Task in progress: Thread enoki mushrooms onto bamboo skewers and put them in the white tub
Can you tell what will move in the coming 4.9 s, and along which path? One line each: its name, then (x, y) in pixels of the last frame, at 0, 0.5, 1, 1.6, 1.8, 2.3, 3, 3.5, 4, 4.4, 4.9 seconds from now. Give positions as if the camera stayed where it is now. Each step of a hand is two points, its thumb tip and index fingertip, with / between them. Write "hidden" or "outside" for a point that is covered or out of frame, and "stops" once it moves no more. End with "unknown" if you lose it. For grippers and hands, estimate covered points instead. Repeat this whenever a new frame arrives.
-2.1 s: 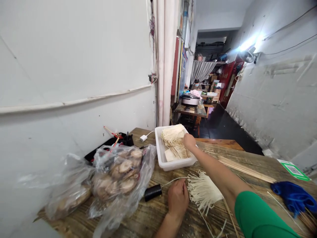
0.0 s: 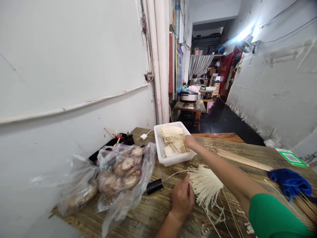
enoki mushroom skewer: (173, 134) (173, 134) (178, 112) (198, 169) (204, 173) (216, 184) (219, 193) (235, 188) (218, 183) (204, 181) (208, 184)
small enoki tuft: hidden hidden hidden hidden hidden hidden hidden (202, 189) (154, 209) outside outside
left hand: (189, 186)/(190, 175) (190, 190)/(194, 179) (190, 187)/(194, 177) (185, 157)/(185, 149) (194, 161)/(192, 152) (207, 173)/(210, 172) (211, 179)/(212, 179) (196, 168)/(192, 167) (154, 190)/(152, 188) outside outside
right hand: (182, 140)/(184, 140) (182, 136)/(184, 136) (191, 120)/(190, 120) (235, 168)/(229, 168) (242, 179)/(236, 178) (260, 195)/(250, 192) (232, 184)/(229, 188) (253, 180)/(237, 174) (230, 174)/(227, 176) (216, 174)/(219, 180) (239, 237)/(225, 223)

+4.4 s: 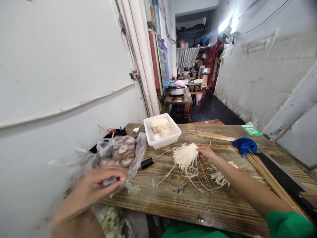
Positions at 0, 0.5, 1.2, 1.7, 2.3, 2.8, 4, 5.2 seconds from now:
enoki mushroom skewer: hidden hidden hidden hidden (160, 124) (158, 109) (182, 140) (187, 149)
small enoki tuft: (128, 186) (195, 172) (240, 185) (237, 183) stops
left hand: (122, 180)/(126, 181) (193, 179)/(194, 184) (197, 170)/(199, 168) (176, 159)/(177, 153) (179, 163)/(183, 157) (178, 161)/(182, 155) (175, 130)/(175, 130) (176, 135)/(176, 135)
right hand: (194, 148)/(196, 152) (197, 174)/(191, 170) (238, 176)/(241, 181) (204, 139)/(205, 143) (166, 124)/(169, 125) (166, 110)/(165, 110) (198, 131)/(192, 133) (203, 136)/(197, 138)

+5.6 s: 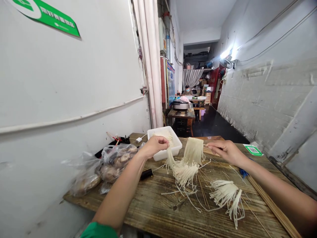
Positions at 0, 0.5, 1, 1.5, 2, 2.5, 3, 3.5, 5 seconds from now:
enoki mushroom skewer: (194, 151) (212, 142) (239, 160) (225, 175) (196, 175) (176, 142) (174, 157) (175, 162) (184, 170)
enoki mushroom clump: (170, 159) (190, 191) (220, 200) (223, 197) stops
left hand: (171, 147)/(169, 147) (194, 176)/(195, 178) (235, 194)/(236, 196) (208, 153)/(209, 151) (199, 160)/(199, 162) (161, 156)/(160, 152) (165, 148)/(165, 147) (169, 149)/(168, 149) (170, 172)/(174, 168)
right hand: (210, 147)/(204, 147) (228, 144)/(224, 144) (270, 170)/(260, 167) (255, 182)/(246, 180) (222, 179)/(217, 176) (192, 145)/(190, 146) (193, 156)/(190, 158) (197, 162)/(193, 162) (167, 133)/(167, 135)

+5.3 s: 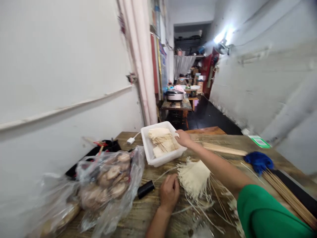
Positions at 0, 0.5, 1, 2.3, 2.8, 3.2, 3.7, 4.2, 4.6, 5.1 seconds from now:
enoki mushroom skewer: hidden hidden hidden (195, 172) (201, 154) (193, 164) (172, 131) (152, 123) hidden hidden
enoki mushroom skewer: hidden hidden hidden (194, 171) (200, 153) (192, 163) (171, 130) (152, 123) hidden hidden
enoki mushroom skewer: hidden hidden hidden (194, 170) (201, 152) (194, 161) (172, 129) (153, 122) hidden hidden
enoki mushroom skewer: (194, 177) (194, 177) (194, 177) (194, 171) (198, 155) (189, 166) (169, 131) (151, 122) (155, 127) (159, 132)
loose enoki strands: hidden (205, 212) (205, 212) (205, 212) (205, 212) (205, 212) (196, 190) (197, 186) (195, 183) (198, 199)
left hand: (174, 179)/(178, 175) (183, 180)/(184, 174) (209, 166)/(209, 163) (166, 178)/(168, 170) (174, 177)/(170, 164) (188, 186)/(190, 174) (197, 186)/(199, 196) (198, 197)/(204, 194) (197, 199)/(203, 195) (195, 201)/(198, 196)
right hand: (173, 134)/(173, 133) (293, 229)/(284, 227) (272, 217)/(267, 217) (211, 169)/(211, 170) (222, 149)/(223, 148) (212, 155)/(215, 155) (186, 123)/(188, 124) (164, 118)/(165, 121) unknown

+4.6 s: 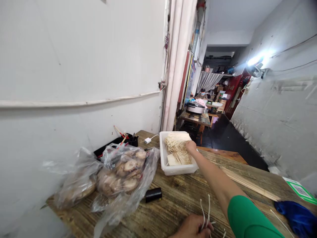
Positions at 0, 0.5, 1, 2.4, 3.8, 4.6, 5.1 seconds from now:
enoki mushroom skewer: (175, 136) (177, 142) stops
loose enoki strands: (206, 213) (207, 234) hidden hidden hidden hidden hidden
left hand: (206, 234)/(213, 232) (204, 235)/(208, 231) outside (246, 231)/(234, 221) outside/(254, 231) outside outside

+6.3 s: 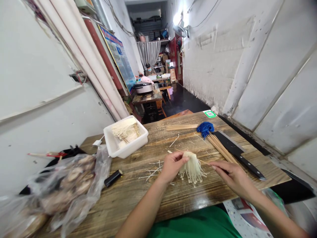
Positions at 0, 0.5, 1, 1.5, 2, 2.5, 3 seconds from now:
enoki mushroom clump: (185, 166) (182, 167) (175, 167) (177, 169) stops
bamboo skewer with small enoki bunch: (194, 166) (193, 166) (196, 163) (190, 165) (193, 166) (198, 168) (201, 168)
left hand: (190, 159)/(190, 155) (187, 158)/(186, 157) (182, 154)/(181, 148) (188, 159)/(185, 165) (189, 159)/(189, 162) (181, 155)/(181, 160) (181, 155)/(182, 158)
right hand: (214, 167)/(207, 165) (213, 168)/(206, 165) (220, 169)/(214, 167) (212, 169)/(206, 169) (203, 169)/(196, 159) (206, 166)/(197, 159) (208, 167)/(198, 160)

